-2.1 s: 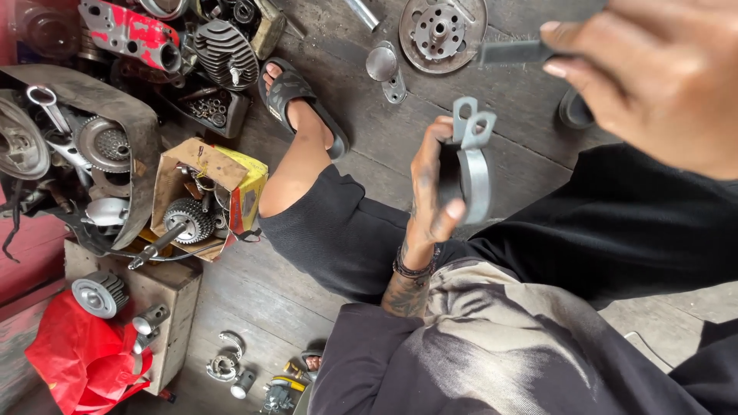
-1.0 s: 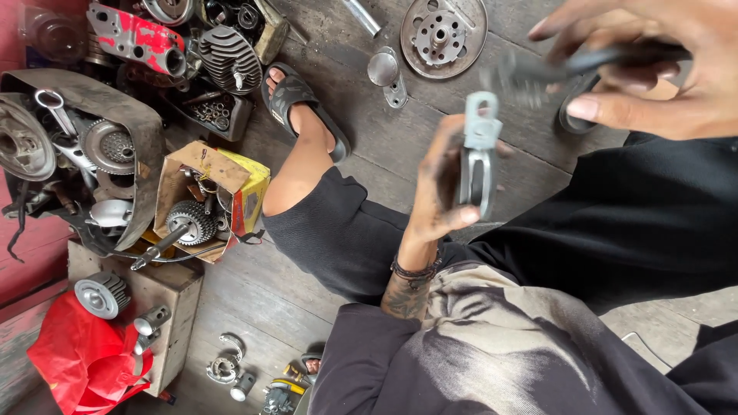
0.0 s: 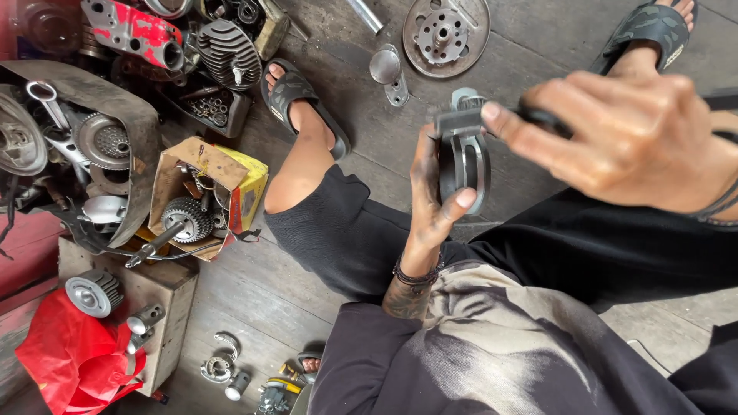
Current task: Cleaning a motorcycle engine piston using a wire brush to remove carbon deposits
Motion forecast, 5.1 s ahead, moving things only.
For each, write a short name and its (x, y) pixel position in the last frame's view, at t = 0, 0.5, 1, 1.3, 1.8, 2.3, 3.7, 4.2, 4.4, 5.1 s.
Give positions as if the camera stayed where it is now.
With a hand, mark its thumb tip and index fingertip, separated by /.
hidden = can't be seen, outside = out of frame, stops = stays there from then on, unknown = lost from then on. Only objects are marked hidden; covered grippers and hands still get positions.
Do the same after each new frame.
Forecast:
black-handled wire brush: (551, 120) (539, 138) (542, 131) (553, 120) (547, 134) (560, 124) (554, 141) (569, 129) (596, 94) (569, 150)
metal ring clamp with tabs: (464, 161) (463, 164) (450, 162) (454, 163) (454, 167) (456, 173) (464, 191) (460, 190) (464, 194) (475, 205)
left hand: (472, 198)/(462, 128) (468, 194)/(460, 128) (453, 197)/(448, 127) (454, 201)/(451, 127) (449, 202)/(450, 124) (459, 211)/(454, 129) (488, 230)/(464, 142) (479, 235)/(464, 143) (478, 235)/(468, 145) (486, 254)/(484, 158)
right hand: (518, 106)/(489, 114) (518, 112)/(491, 118) (538, 109)/(500, 120) (532, 104)/(503, 108) (528, 113)/(507, 117) (556, 101)/(521, 103) (531, 128)/(529, 139) (558, 111)/(549, 111) (560, 92)/(559, 93) (578, 147)/(556, 151)

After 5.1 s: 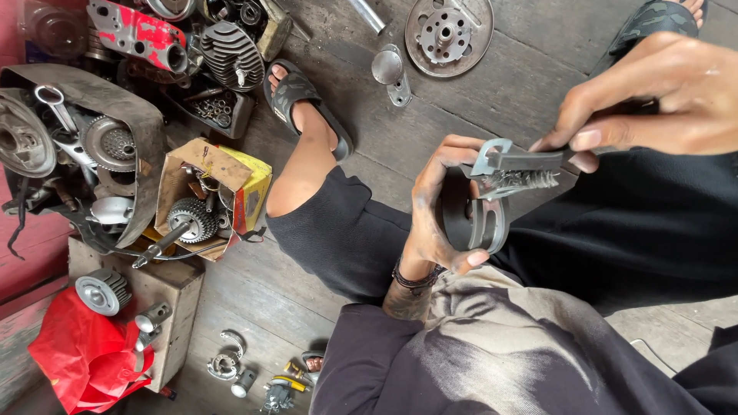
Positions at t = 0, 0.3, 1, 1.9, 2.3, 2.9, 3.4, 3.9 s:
black-handled wire brush: (571, 150) (594, 91) (534, 134) (550, 118) (579, 110) (576, 137) (559, 104) (520, 97)
metal ring clamp with tabs: (475, 205) (459, 178) (444, 131) (474, 167) (469, 161) (470, 147) (452, 138) (453, 112)
left hand: (487, 255)/(485, 158) (445, 220)/(469, 133) (403, 157)/(432, 114) (489, 200)/(465, 167) (483, 202)/(458, 175) (495, 176)/(480, 159) (476, 166)/(467, 138) (480, 148)/(456, 122)
right hand: (580, 147)/(557, 151) (620, 83)/(587, 75) (518, 174)/(512, 128) (524, 163)/(520, 135) (564, 146)/(546, 114) (542, 152)/(567, 125) (510, 139)/(541, 114) (476, 141)/(501, 113)

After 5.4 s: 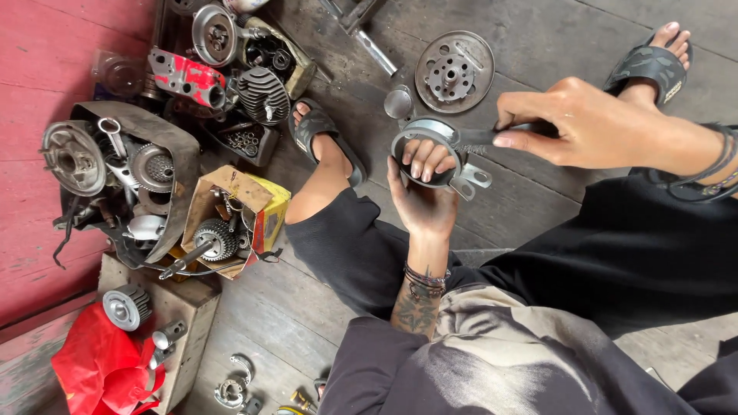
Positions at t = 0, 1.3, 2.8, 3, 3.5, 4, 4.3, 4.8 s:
black-handled wire brush: (533, 129) (495, 166) (579, 83) (584, 88) (584, 90) (601, 109) (600, 111) (598, 115)
metal ring clamp with tabs: (430, 153) (407, 150) (366, 149) (384, 132) (469, 91) (454, 74) (453, 73) (447, 70)
left hand: (392, 155)/(400, 164) (410, 172)/(418, 162) (338, 159)/(372, 168) (393, 131)/(403, 133) (477, 115)/(477, 116) (451, 91)/(452, 94) (449, 94)/(453, 95) (457, 94)/(450, 73)
right hand: (507, 145)/(512, 137) (495, 173)/(501, 161) (560, 93)/(556, 79) (568, 99)/(560, 89) (568, 101)/(564, 90) (582, 115)/(582, 105) (585, 119)/(583, 108) (583, 125)/(583, 110)

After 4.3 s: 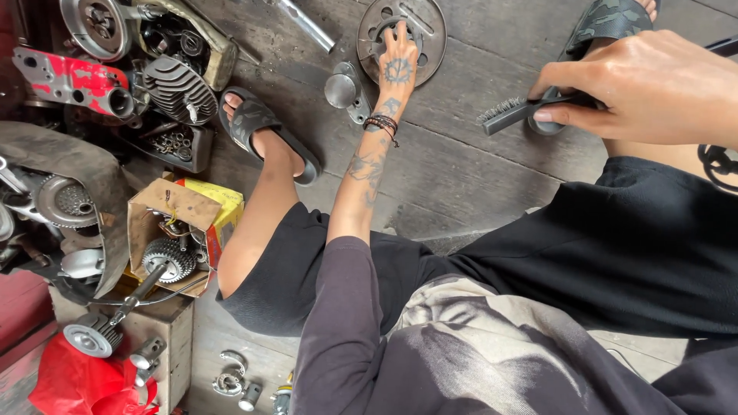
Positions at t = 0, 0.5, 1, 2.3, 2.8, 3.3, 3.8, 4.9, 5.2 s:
black-handled wire brush: (571, 99) (569, 103) (574, 102) (530, 149) (514, 197) (514, 205) (512, 192) (511, 184) (512, 177)
metal ring clamp with tabs: (398, 38) (389, 41) (383, 47) stops
silver engine piston: (341, 89) (341, 89) (359, 86) outside (300, 353) (321, 329) (305, 338) (307, 329) (311, 325)
left hand: (400, 51)/(404, 53) (409, 52)/(396, 28) (368, 86)/(351, 68) (366, 225)/(368, 117) (355, 190)/(400, 117) (361, 189)/(404, 113) (356, 193)/(388, 110) (350, 190)/(377, 108) (350, 188)/(379, 109)
right hand: (554, 110)/(551, 93) (551, 117)/(551, 95) (554, 108)/(552, 93) (491, 176)/(483, 177) (476, 199)/(480, 204) (477, 200)/(480, 208) (468, 194)/(474, 202) (468, 185)/(467, 187) (465, 183)/(470, 186)

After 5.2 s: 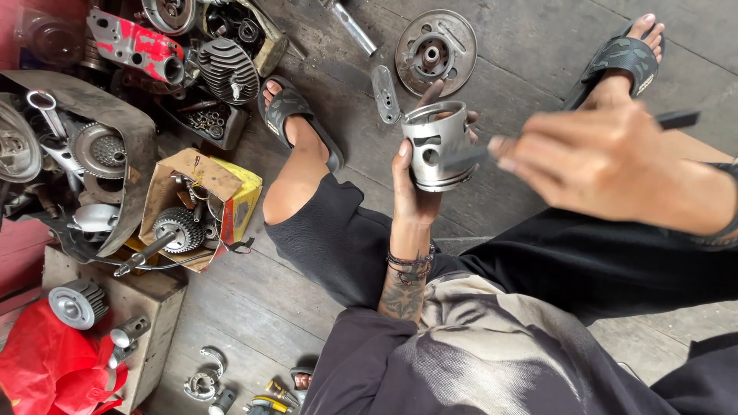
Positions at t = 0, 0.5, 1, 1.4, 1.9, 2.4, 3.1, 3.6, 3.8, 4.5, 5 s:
black-handled wire brush: (559, 141) (567, 144) (567, 98) (537, 131) (542, 128) (545, 114) (544, 113) (544, 109) (531, 109) (519, 74) (562, 89)
silver engine piston: (439, 145) (432, 143) (434, 140) (440, 138) (442, 130) (440, 133) (437, 138) (435, 142) (434, 139) (416, 110) (438, 117)
left hand: (408, 142)/(439, 85) (392, 132)/(431, 83) (424, 154)/(423, 119) (427, 150)/(438, 102) (422, 148)/(429, 103) (448, 156)/(422, 106) (444, 160)/(423, 116) (440, 162)/(420, 116) (436, 159)/(424, 116) (420, 128)/(401, 94) (442, 130)/(439, 90)
right hand: (515, 147)/(519, 150) (522, 141)/(528, 144) (525, 138)/(525, 132) (510, 155)/(512, 152) (513, 149)/(520, 143) (518, 140)/(520, 135) (502, 150)/(506, 150) (499, 155)/(501, 152) (491, 163)/(494, 160) (497, 131)/(493, 115) (519, 142)/(517, 129)

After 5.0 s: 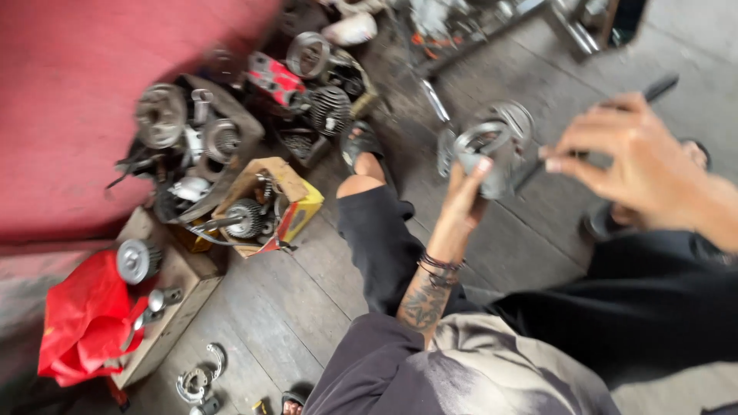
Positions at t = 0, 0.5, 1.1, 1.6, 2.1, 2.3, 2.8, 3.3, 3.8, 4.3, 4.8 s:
black-handled wire brush: (588, 141) (600, 142) (593, 169) (591, 162) (594, 162) (589, 163) (589, 177) (601, 186) (615, 190) (620, 193) (609, 202)
silver engine piston: (487, 158) (496, 170) (497, 184) (500, 178) (504, 178) (501, 182) (511, 185) (509, 187) (502, 184) (500, 185) (511, 187)
left hand: (488, 166)/(491, 140) (488, 170)/(504, 146) (463, 169)/(510, 155) (469, 164)/(510, 140) (482, 166)/(510, 145) (466, 165)/(514, 149) (474, 167)/(522, 150) (469, 164)/(526, 150) (462, 163)/(519, 148) (465, 162)/(521, 149) (468, 166)/(527, 151)
right hand: (550, 177)/(549, 167) (548, 178)/(555, 178) (557, 193)/(562, 190) (570, 193)/(571, 187) (564, 188)/(570, 183) (566, 196)/(565, 187) (558, 203)/(557, 200) (573, 204)/(571, 203) (579, 201)/(578, 202) (589, 195)/(592, 204) (578, 203)/(571, 208)

